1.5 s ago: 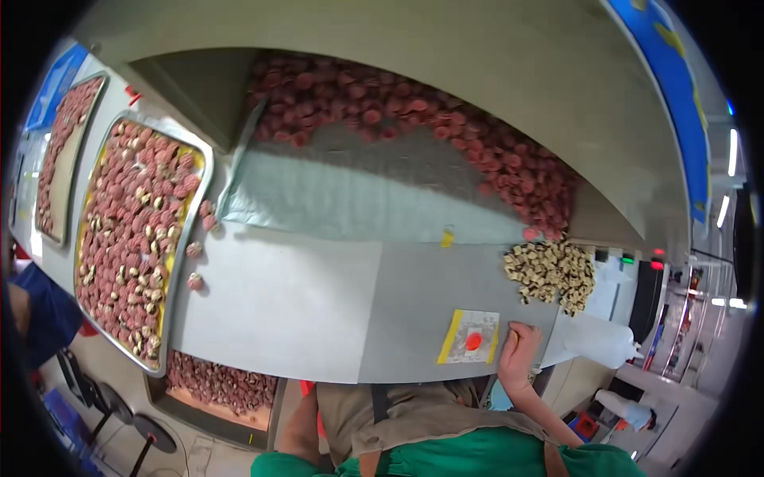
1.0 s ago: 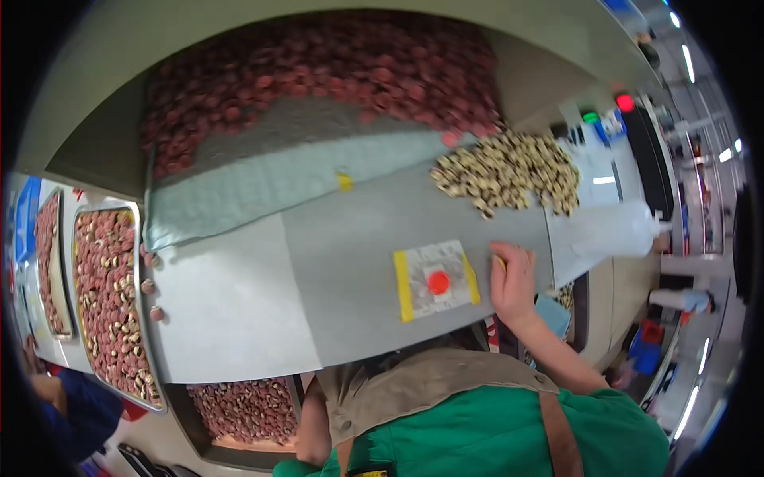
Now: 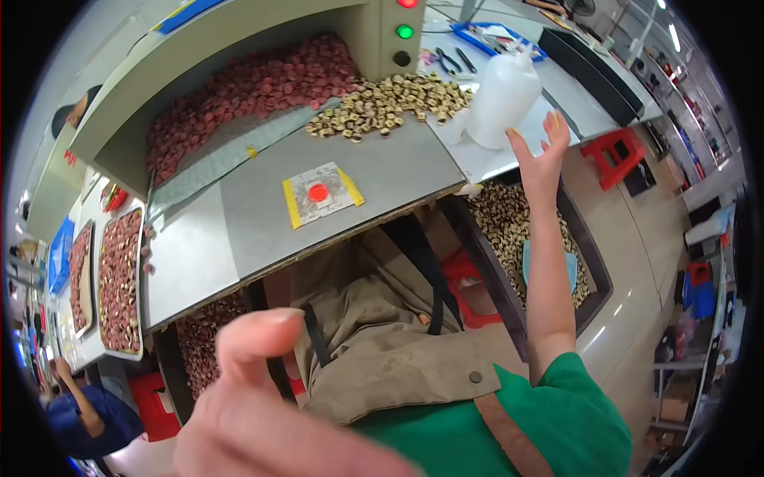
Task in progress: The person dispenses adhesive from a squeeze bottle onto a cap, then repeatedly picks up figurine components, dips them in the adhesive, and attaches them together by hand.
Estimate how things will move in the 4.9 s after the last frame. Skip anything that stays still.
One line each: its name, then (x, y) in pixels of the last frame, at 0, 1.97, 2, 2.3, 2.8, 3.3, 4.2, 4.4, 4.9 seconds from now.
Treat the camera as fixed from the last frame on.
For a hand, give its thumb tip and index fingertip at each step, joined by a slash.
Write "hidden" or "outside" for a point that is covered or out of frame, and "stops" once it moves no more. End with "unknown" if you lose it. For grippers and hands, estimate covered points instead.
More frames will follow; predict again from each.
small translucent bottle: (455, 125) (454, 123) (451, 125) (446, 129) (436, 133) (434, 133) (437, 134) (442, 132) (472, 132)
small white nozzle cap: hidden hidden hidden (463, 120) (449, 129) (448, 129) (448, 128) (457, 127) (494, 124)
left hand: (317, 428)/(279, 373) (459, 135)/(454, 122) (457, 137)/(453, 123) (449, 144)/(447, 128) (440, 152)/(439, 132) (439, 152)/(436, 134) (438, 152)/(436, 136) (446, 150)/(445, 134) (487, 149)/(493, 144)
right hand: (512, 136)/(559, 118) (529, 98)/(529, 95) (531, 100)/(531, 96) (469, 127)/(465, 110) (448, 138)/(450, 121) (444, 135)/(441, 118) (439, 135)/(441, 121) (449, 136)/(451, 123) (501, 119)/(476, 127)

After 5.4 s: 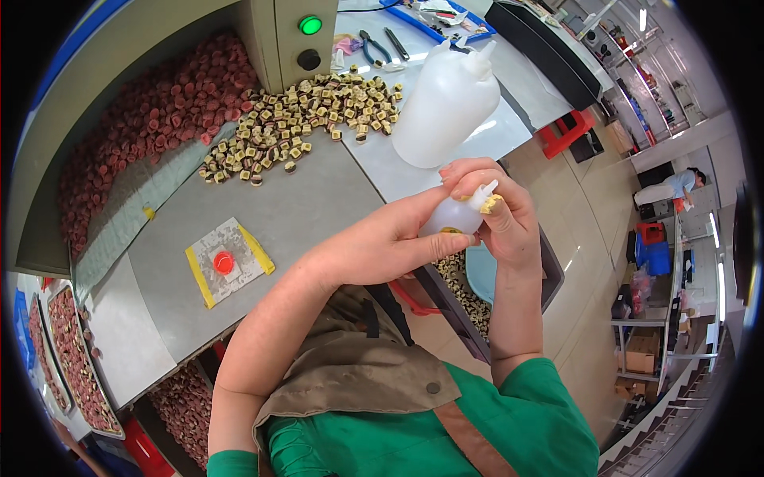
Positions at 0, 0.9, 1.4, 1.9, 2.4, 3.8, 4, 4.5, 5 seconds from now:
large white squeeze bottle: (446, 105) (446, 105) (446, 105) (444, 119) (234, 174) (160, 231) (160, 237) (155, 254) (146, 261)
small translucent bottle: (454, 217) (508, 102) (463, 64) (460, 65) stops
small white nozzle cap: (482, 194) (519, 89) hidden hidden hidden hidden hidden hidden hidden
left hand: (467, 242)/(474, 215) (472, 161)/(438, 93) (444, 108)/(396, 73) (436, 81)/(422, 110) (157, 146)/(210, 97) (150, 303)/(98, 192) (149, 307)/(90, 198) (149, 312)/(86, 204) (142, 320)/(74, 217)
right hand: (491, 204)/(454, 192) (545, 81)/(528, 80) (474, 51)/(476, 54) (487, 98)/(458, 116) (268, 108)/(238, 110) (141, 259)/(161, 181) (145, 261)/(160, 183) (155, 285)/(141, 204) (147, 286)/(130, 200)

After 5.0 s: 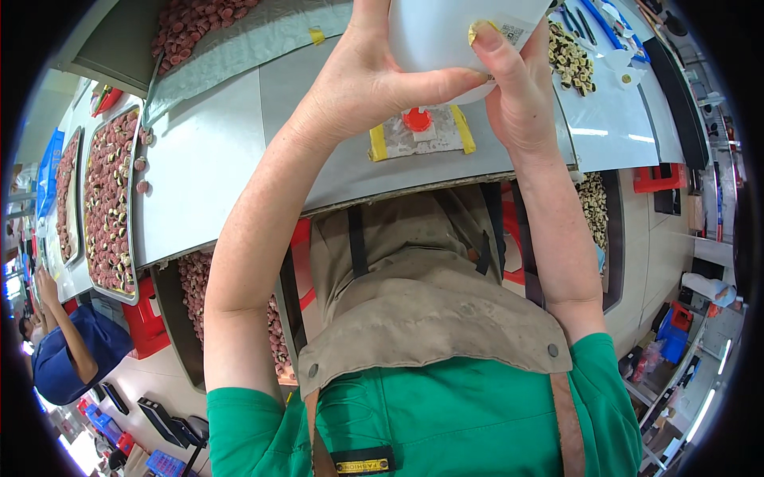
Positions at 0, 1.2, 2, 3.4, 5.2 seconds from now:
large white squeeze bottle: (454, 33) (683, 113) hidden (691, 115) (657, 86)
left hand: (501, 69)/outside (684, 59)/(671, 97) unknown
right hand: (506, 49)/outside (652, 145)/(713, 113) unknown

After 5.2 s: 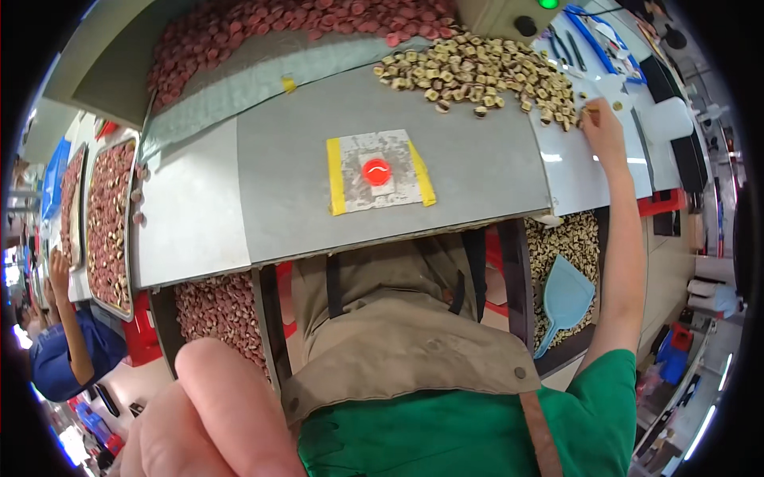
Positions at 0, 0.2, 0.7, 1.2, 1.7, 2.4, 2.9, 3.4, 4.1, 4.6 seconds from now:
cream and brown figurine piece: (585, 113) (574, 100) (426, 115) (440, 108) (402, 140) (315, 208) (310, 206) (315, 185) (319, 176) (285, 186)
left hand: outside (121, 358)/(121, 303) (232, 133)/(232, 116) (283, 45)/(283, 32) (246, 69)/(252, 56) (263, 188)/(282, 161) (267, 190)/(290, 159) (273, 187)/(292, 161) (282, 191)/(302, 167) (280, 187)/(312, 170)
right hand: (587, 113)/(589, 103) (583, 106)/(583, 94) (444, 142)/(445, 117) (477, 151)/(473, 133) (458, 149)/(447, 134) (354, 207)/(335, 194) (365, 206)/(347, 192) (366, 181)/(350, 167) (368, 177)/(357, 160) (317, 189)/(311, 166)

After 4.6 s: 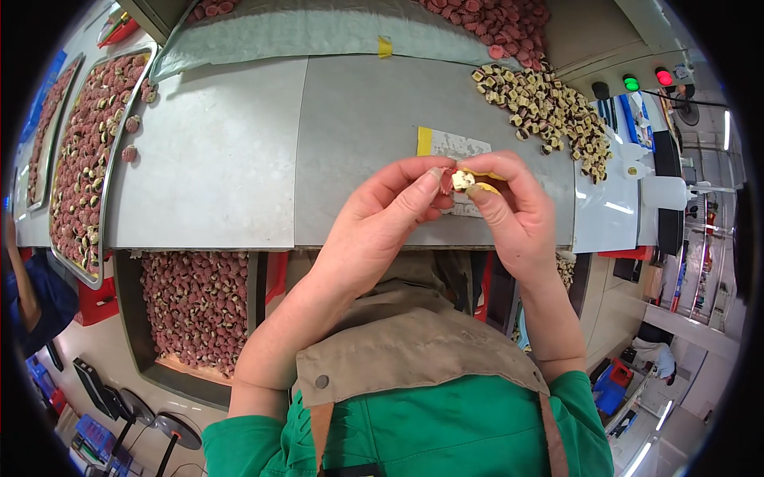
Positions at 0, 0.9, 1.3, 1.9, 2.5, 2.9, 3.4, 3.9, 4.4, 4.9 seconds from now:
cream and brown figurine piece: (462, 180) (469, 170) (452, 175) (449, 201) (447, 214) (364, 181) (226, 138) (135, 119) stops
pink figurine cap piece: (446, 181) (431, 168) (442, 177) (440, 201) (440, 209) (358, 177) (222, 137) (132, 120) stops
cream and brown figurine piece: hidden hidden hidden hidden hidden hidden hidden (544, 121) (529, 162) (522, 165)
pink figurine cap piece: hidden hidden hidden hidden hidden hidden hidden (325, 15) (464, 165) (443, 164)
left hand: (429, 172)/(449, 164) (419, 168)/(434, 152) (433, 167)/(450, 162) (466, 196)/(452, 150) (463, 254)/(442, 181) (223, 177)/(210, 150) (305, 8)/outside (355, 21)/(346, 7) (444, 158)/(456, 142) (423, 158)/(442, 142)
right hand: (473, 191)/(466, 163) (483, 187)/(475, 167) (470, 187)/(467, 161) (475, 217)/(481, 181) (446, 244)/(452, 215) (572, 211)/(579, 184) (577, 179)/(581, 163) (549, 146)/(553, 131) (536, 168)/(532, 158) (531, 177)/(527, 158)

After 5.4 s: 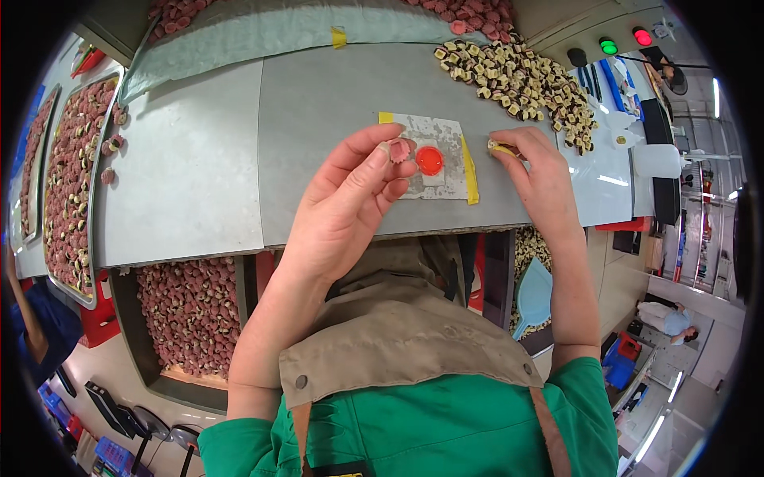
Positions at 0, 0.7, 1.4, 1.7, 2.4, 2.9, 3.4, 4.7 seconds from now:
cream and brown figurine piece: (493, 144) (429, 165) (427, 161) (432, 165) (437, 182) hidden hidden hidden
pink figurine cap piece: (399, 151) (400, 156) (416, 165) (425, 164) (434, 176) hidden hidden hidden
cream and brown figurine piece: hidden hidden hidden hidden hidden hidden (540, 154) (435, 162)
left hand: (376, 151)/(394, 127) (381, 158)/(397, 135) (405, 165)/(419, 144) (413, 177)/(415, 146) (449, 194)/(414, 123) (223, 50)/(221, 15) (437, 5)/outside (329, 139)/(346, 118)
right hand: (503, 155)/(501, 138) (445, 173)/(434, 156) (440, 173)/(435, 144) (438, 181)/(442, 151) (429, 191)/(438, 167) (550, 123)/(556, 107) (543, 163)/(550, 152) (452, 173)/(442, 153)

